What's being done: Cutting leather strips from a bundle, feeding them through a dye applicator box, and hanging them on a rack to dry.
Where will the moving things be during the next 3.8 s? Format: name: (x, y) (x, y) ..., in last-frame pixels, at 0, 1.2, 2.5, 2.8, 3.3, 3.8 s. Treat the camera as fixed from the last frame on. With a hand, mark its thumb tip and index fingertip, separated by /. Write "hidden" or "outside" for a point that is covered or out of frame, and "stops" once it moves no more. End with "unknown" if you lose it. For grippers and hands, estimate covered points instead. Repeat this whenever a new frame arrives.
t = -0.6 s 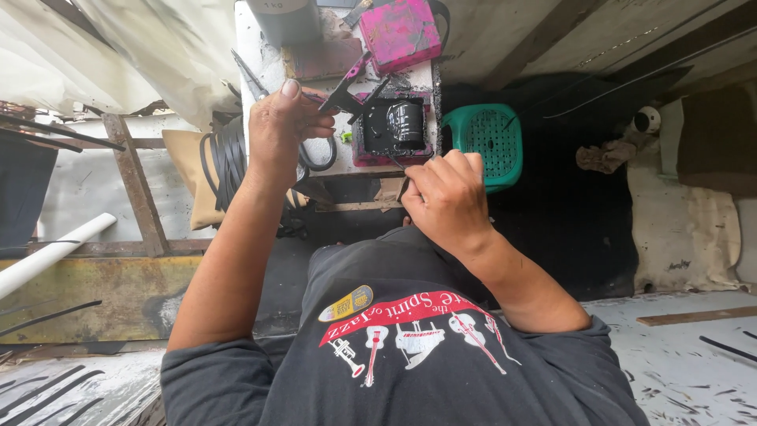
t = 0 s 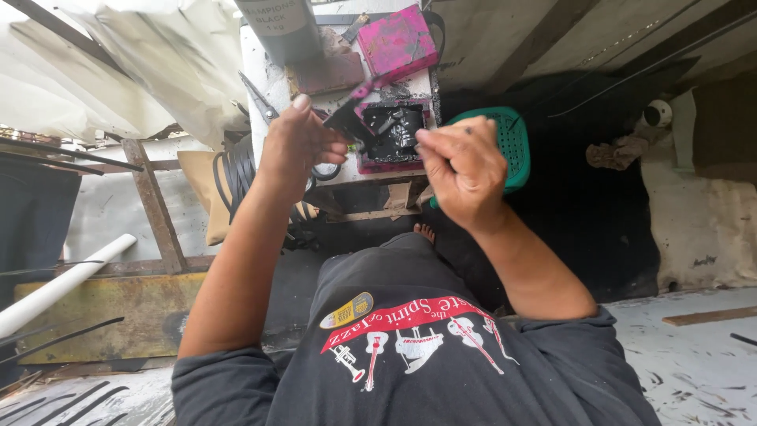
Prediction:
pink and black applicator insert: (351, 116) (372, 126) (340, 101) (333, 105) (299, 100) (290, 111)
thin dye-stained stick: (413, 140) (391, 117) (404, 153) (396, 164) (402, 167) (431, 92)
left hand: (303, 101)/(335, 130) (327, 92)/(340, 144) (292, 77)/(306, 106) (284, 87)/(311, 109) (256, 76)/(278, 111) (259, 77)/(276, 134)
right hand: (424, 142)/(414, 135) (411, 104)/(402, 117) (424, 157)/(416, 160) (424, 176)/(410, 179) (429, 182)/(416, 182) (450, 105)/(448, 100)

